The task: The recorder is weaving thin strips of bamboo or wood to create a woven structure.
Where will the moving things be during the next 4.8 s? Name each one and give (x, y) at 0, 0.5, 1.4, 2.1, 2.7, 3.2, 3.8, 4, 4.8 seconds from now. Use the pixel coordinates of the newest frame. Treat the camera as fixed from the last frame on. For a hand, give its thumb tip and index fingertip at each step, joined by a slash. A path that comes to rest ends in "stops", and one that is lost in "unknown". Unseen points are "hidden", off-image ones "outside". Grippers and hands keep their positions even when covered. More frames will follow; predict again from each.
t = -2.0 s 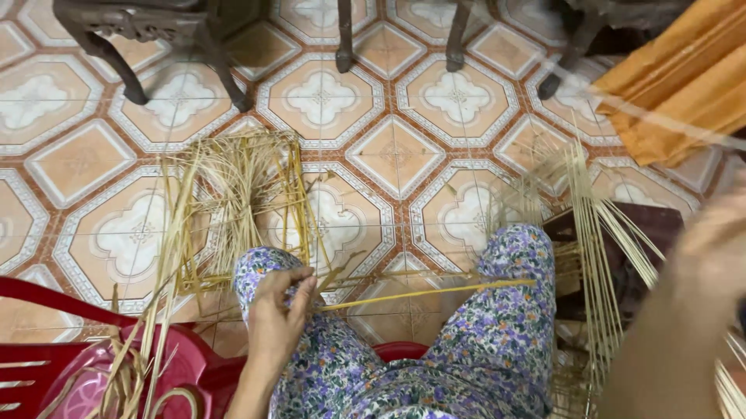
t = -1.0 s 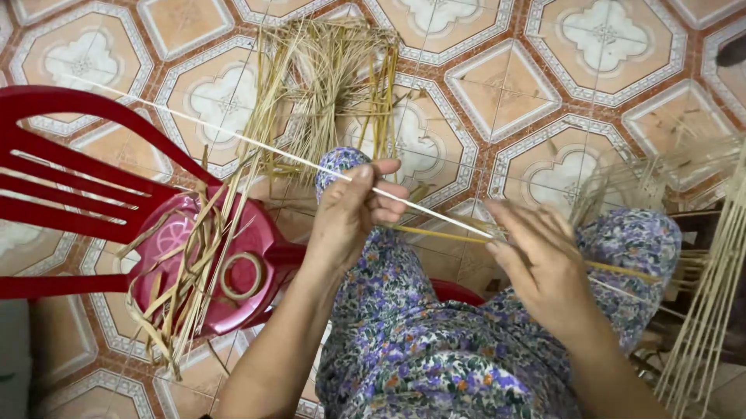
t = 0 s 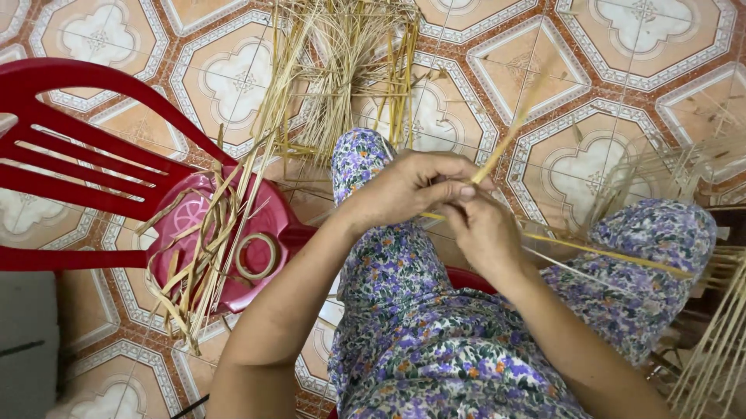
yellow wrapped weaving frame: (536, 237) (543, 241) (542, 234) (556, 235) (545, 232) (544, 233) (549, 238) (555, 236) (565, 247)
flat tan wrapping strip: (495, 157) (572, 141) (446, 202) (492, 155) (429, 232) (448, 197) (436, 232) (438, 235) (485, 240)
thin pale bamboo strand: (513, 242) (392, 190) (446, 213) (403, 202) (408, 208) (397, 203) (416, 213) (436, 215) (415, 201)
left hand: (471, 197)/(487, 186) (453, 195)/(473, 168) (416, 211)/(410, 204) (421, 202)/(416, 198) (412, 221)/(424, 203) (428, 200)/(426, 193) (463, 220)/(461, 215) (461, 210)/(459, 205) (428, 204)/(433, 164)
right hand: (454, 204)/(454, 194) (430, 215)/(440, 210) (426, 238)/(442, 199) (504, 202)/(464, 200) (434, 247)/(427, 256) (452, 258)/(443, 238) (440, 246)/(435, 255) (445, 249)/(438, 260) (494, 239)/(466, 248)

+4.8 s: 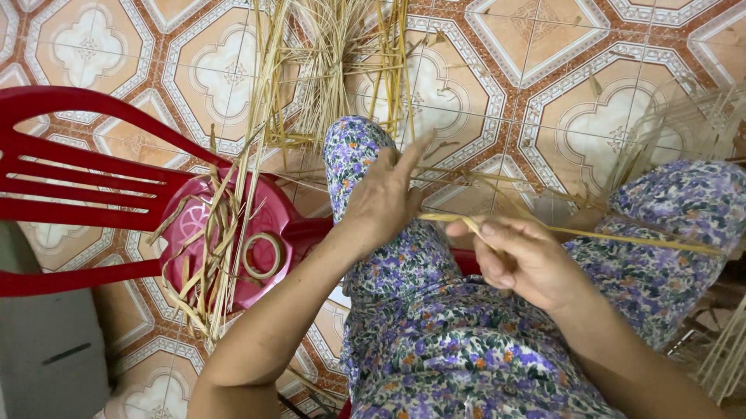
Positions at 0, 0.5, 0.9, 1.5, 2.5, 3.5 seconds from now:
yellow wrapped weaving frame: (559, 230) (559, 234) (561, 232) (550, 227) (552, 218) (540, 224)
flat tan wrapping strip: (476, 228) (495, 190) (484, 156) (446, 229) (460, 179) (502, 295)
thin pale bamboo strand: (402, 192) (396, 185) (401, 191) (380, 176) (397, 194) hidden
left hand: (416, 193)/(418, 151) (413, 208)/(395, 197) (430, 204)/(422, 206) (388, 165)/(374, 173) (423, 212)/(437, 197) (418, 231)/(425, 216)
right hand: (484, 227)/(456, 238) (504, 171)/(464, 167) (547, 180)/(488, 181) (458, 236)/(451, 244) (468, 176)/(468, 177) (434, 229)/(425, 240)

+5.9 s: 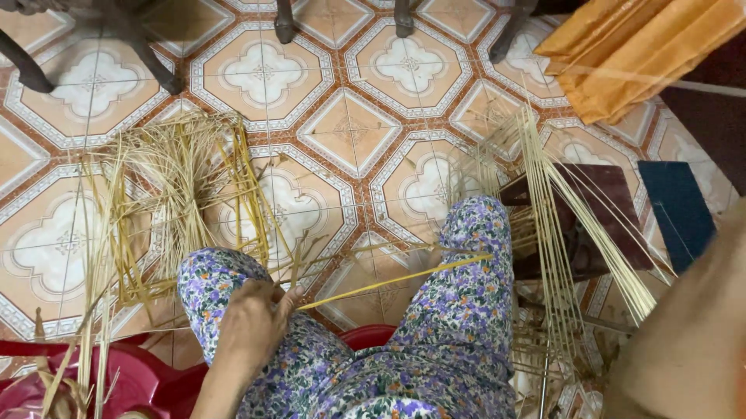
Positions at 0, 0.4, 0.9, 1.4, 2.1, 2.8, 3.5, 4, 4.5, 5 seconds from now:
yellow wrapped weaving frame: (379, 285) (384, 286) (393, 275) (404, 275) (405, 273) (403, 271) (409, 268) (408, 267) (408, 269) (415, 266)
flat tan wrapping strip: (296, 262) (297, 260) (365, 342) (374, 357) (335, 256) (338, 249) (342, 302) (350, 306) (373, 283) (337, 297)
thin pale bamboo strand: (221, 320) (192, 331) hidden hidden (203, 302) (203, 301) (202, 296) (201, 296) hidden hidden
thin pale bamboo strand: hidden (639, 162) (532, 182) (292, 291) (299, 294) (298, 293) (309, 286) (310, 287) (301, 285) (318, 283)
left hand: (297, 293)/(277, 298) (299, 300)/(278, 305) (303, 289)/(302, 279) (313, 296)/(308, 291) (313, 282)/(310, 285) (317, 281)/(315, 271) (348, 271)/(343, 276) (357, 275)/(356, 278) (326, 300)/(321, 281) (332, 288)/(331, 280)

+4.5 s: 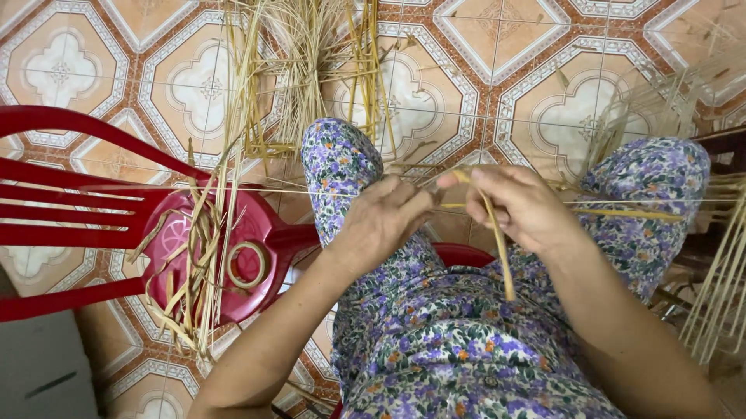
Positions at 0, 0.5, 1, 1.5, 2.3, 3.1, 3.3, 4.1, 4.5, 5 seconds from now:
yellow wrapped weaving frame: (536, 209) (542, 209) (540, 208) (537, 211) (540, 217) (534, 227) stops
flat tan wrapping strip: (490, 215) (435, 221) (442, 219) (460, 230) (483, 237) (530, 169) (530, 168) (467, 236) (471, 240) (472, 243)
thin pale bamboo strand: (408, 198) (423, 201) (422, 203) (431, 204) (436, 181) (420, 223) (422, 225) (440, 191) (448, 218) (450, 219)
left hand: (430, 220)/(431, 199) (437, 210)/(437, 201) (439, 210)/(434, 207) (487, 210)/(481, 211) (450, 153)/(454, 162) (453, 275)/(487, 208) (443, 261)/(485, 212) (462, 210)/(458, 205) (402, 215)/(409, 212) (432, 201)/(441, 194)
right hand: (478, 171)/(446, 184) (446, 239)/(445, 222) (445, 215)/(435, 226) (479, 247)/(468, 263) (512, 258)/(491, 265) (545, 174)/(522, 162) (547, 170)/(513, 159) (467, 247)/(466, 243) (485, 254)/(475, 256) (485, 258)/(477, 262)

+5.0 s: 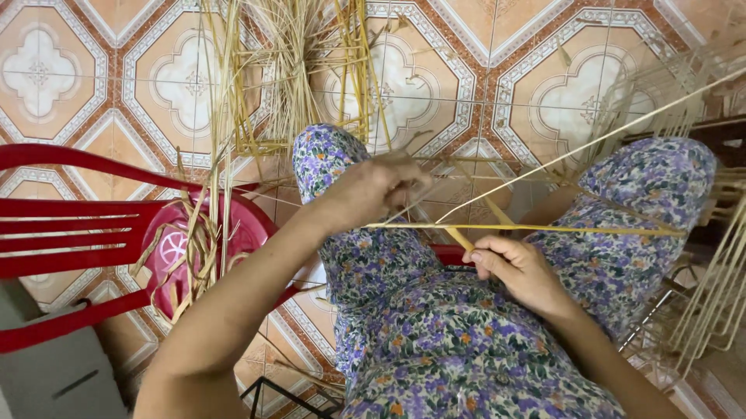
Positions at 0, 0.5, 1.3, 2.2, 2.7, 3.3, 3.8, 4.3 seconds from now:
yellow wrapped weaving frame: (519, 227) (519, 228) (520, 225) (503, 227) (475, 227) stops
flat tan wrapping strip: (463, 241) (471, 245) (497, 211) (482, 278) (440, 169) (443, 172) hidden hidden
thin pale bamboo strand: (437, 221) (396, 203) (380, 206) (395, 197) (362, 201) (361, 197) (352, 211) (345, 213)
thin pale bamboo strand: hidden hidden hidden hidden outside outside outside (482, 183)
left hand: (418, 203)/(426, 196) (458, 232)/(474, 218) (454, 222)/(460, 212) (456, 242)/(456, 225) (438, 215)/(431, 232) (435, 219)/(433, 197) (434, 224)/(449, 209) (438, 209)/(443, 185)
right hand: (476, 256)/(468, 259) (491, 262)/(482, 275) (494, 254)/(482, 228) (486, 245)/(465, 252) outside outside outside (490, 180)/(484, 178)

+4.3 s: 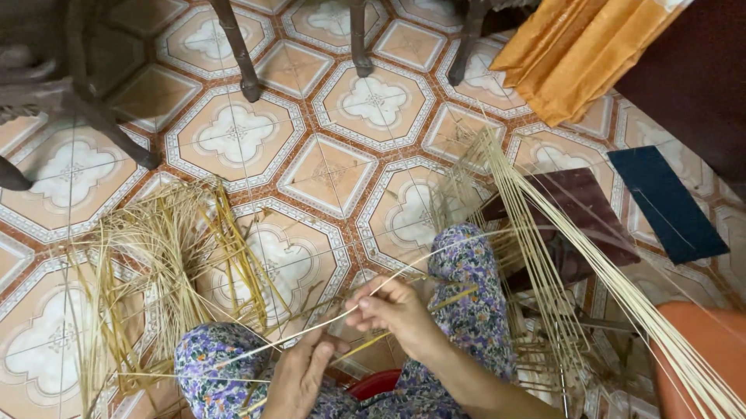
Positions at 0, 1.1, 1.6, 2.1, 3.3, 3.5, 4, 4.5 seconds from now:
yellow wrapped weaving frame: (367, 343) (370, 339) (371, 339) (371, 324) (377, 314) (374, 315) (374, 316) (383, 313)
flat tan wrapping strip: hidden hidden (340, 332) (360, 313) (362, 293) (372, 313) (372, 292) (366, 304)
thin pale bamboo strand: (245, 379) (262, 368) (254, 365) (259, 348) (252, 338) (250, 338) (249, 340) (264, 319)
thin pale bamboo strand: (361, 303) (383, 311) (385, 339) (394, 362) (387, 283) (385, 272) (346, 317) (343, 328)
left hand: (331, 341)/(334, 314) (320, 317)/(340, 321) (327, 313)/(349, 307) (314, 294)/(340, 293) (345, 321)/(338, 315) (347, 329)/(335, 319) (343, 327)/(332, 318) (348, 311)/(337, 315)
right hand: (366, 298)/(362, 297) (425, 337)/(411, 334) (442, 361)/(429, 360) (521, 351)/(510, 345) unknown

